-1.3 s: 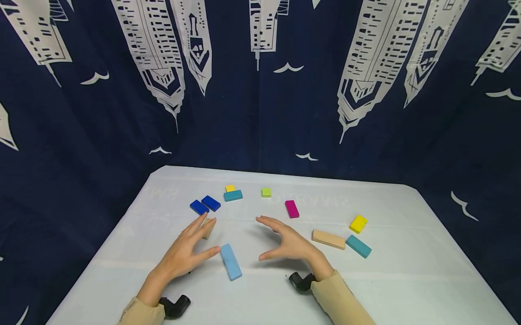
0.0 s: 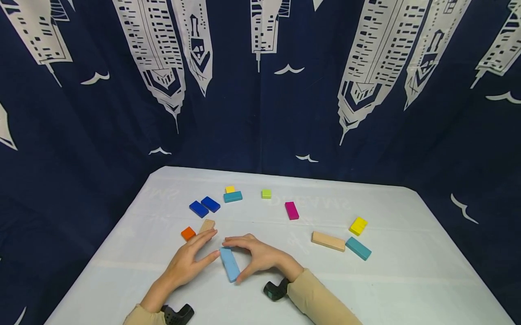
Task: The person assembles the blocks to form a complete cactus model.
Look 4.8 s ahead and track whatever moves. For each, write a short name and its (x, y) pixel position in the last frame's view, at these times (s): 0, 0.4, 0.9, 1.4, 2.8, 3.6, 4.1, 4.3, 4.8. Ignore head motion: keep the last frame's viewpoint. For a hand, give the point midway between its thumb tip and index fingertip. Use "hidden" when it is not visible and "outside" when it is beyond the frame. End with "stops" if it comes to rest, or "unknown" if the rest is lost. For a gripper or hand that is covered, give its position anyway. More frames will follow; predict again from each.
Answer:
long light blue block: (230, 264) (231, 264) (236, 263) (249, 264) (270, 281) (269, 288) (270, 291) stops
left hand: (224, 242) (228, 249) (237, 258) (250, 267) (272, 286) (272, 296) (271, 302) stops
right hand: (235, 262) (235, 264) (239, 262) (252, 264) (273, 283) (277, 297) (279, 301) stops

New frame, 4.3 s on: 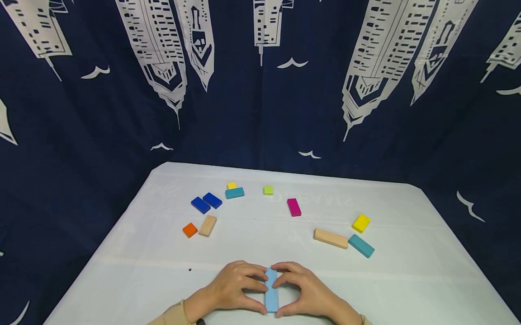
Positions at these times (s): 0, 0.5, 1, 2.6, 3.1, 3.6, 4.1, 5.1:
long natural wood block: (331, 238) (331, 238) (331, 238) (331, 239) (332, 239) (331, 239) (330, 240) (299, 233)
right hand: (281, 301) (281, 301) (281, 301) (334, 239) (339, 239) (338, 239) (335, 239) (304, 232)

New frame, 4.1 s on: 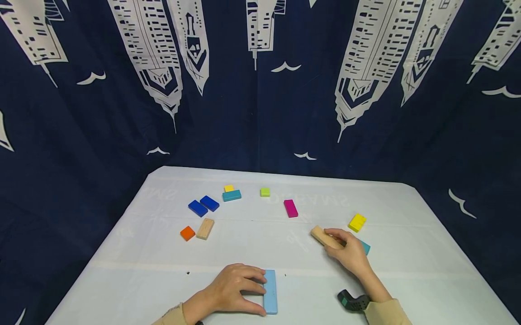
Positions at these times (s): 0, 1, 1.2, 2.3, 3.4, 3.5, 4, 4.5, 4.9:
long natural wood block: (326, 239) (296, 233) (288, 235) (282, 244) (283, 240) (280, 243) (272, 250) (270, 253) (269, 253)
right hand: (331, 239) (301, 232) (293, 235) (289, 240) (286, 240) (283, 242) (275, 249) stops

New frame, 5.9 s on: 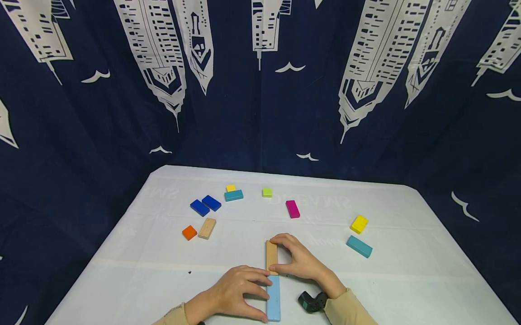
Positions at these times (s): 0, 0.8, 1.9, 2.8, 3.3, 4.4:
left hand: (273, 310) (274, 302) stops

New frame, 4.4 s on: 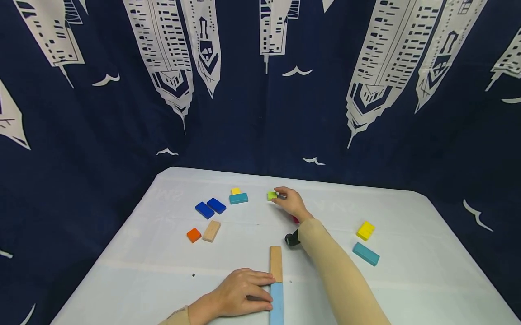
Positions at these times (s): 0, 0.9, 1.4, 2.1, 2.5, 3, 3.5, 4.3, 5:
small lime green square block: (272, 196) (271, 197) (270, 204) (274, 237) (275, 241) stops
right hand: (278, 195) (279, 197) (279, 203) (281, 236) (281, 240) (282, 242) (283, 242) (284, 242) (305, 220)

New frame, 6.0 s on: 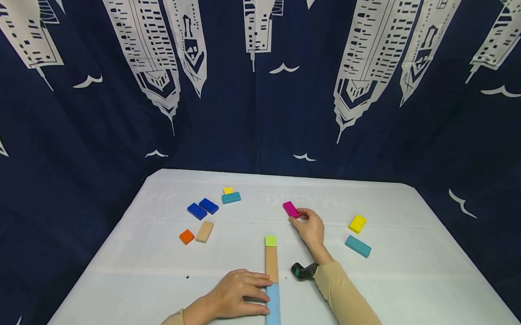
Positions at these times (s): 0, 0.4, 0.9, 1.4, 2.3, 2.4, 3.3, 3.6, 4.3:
magenta rectangular block: (291, 210) (290, 213) (290, 234) (290, 248) (288, 255) stops
right hand: (300, 214) (301, 216) (302, 235) (302, 247) (300, 254) (300, 255) (319, 240) (339, 234) (362, 237)

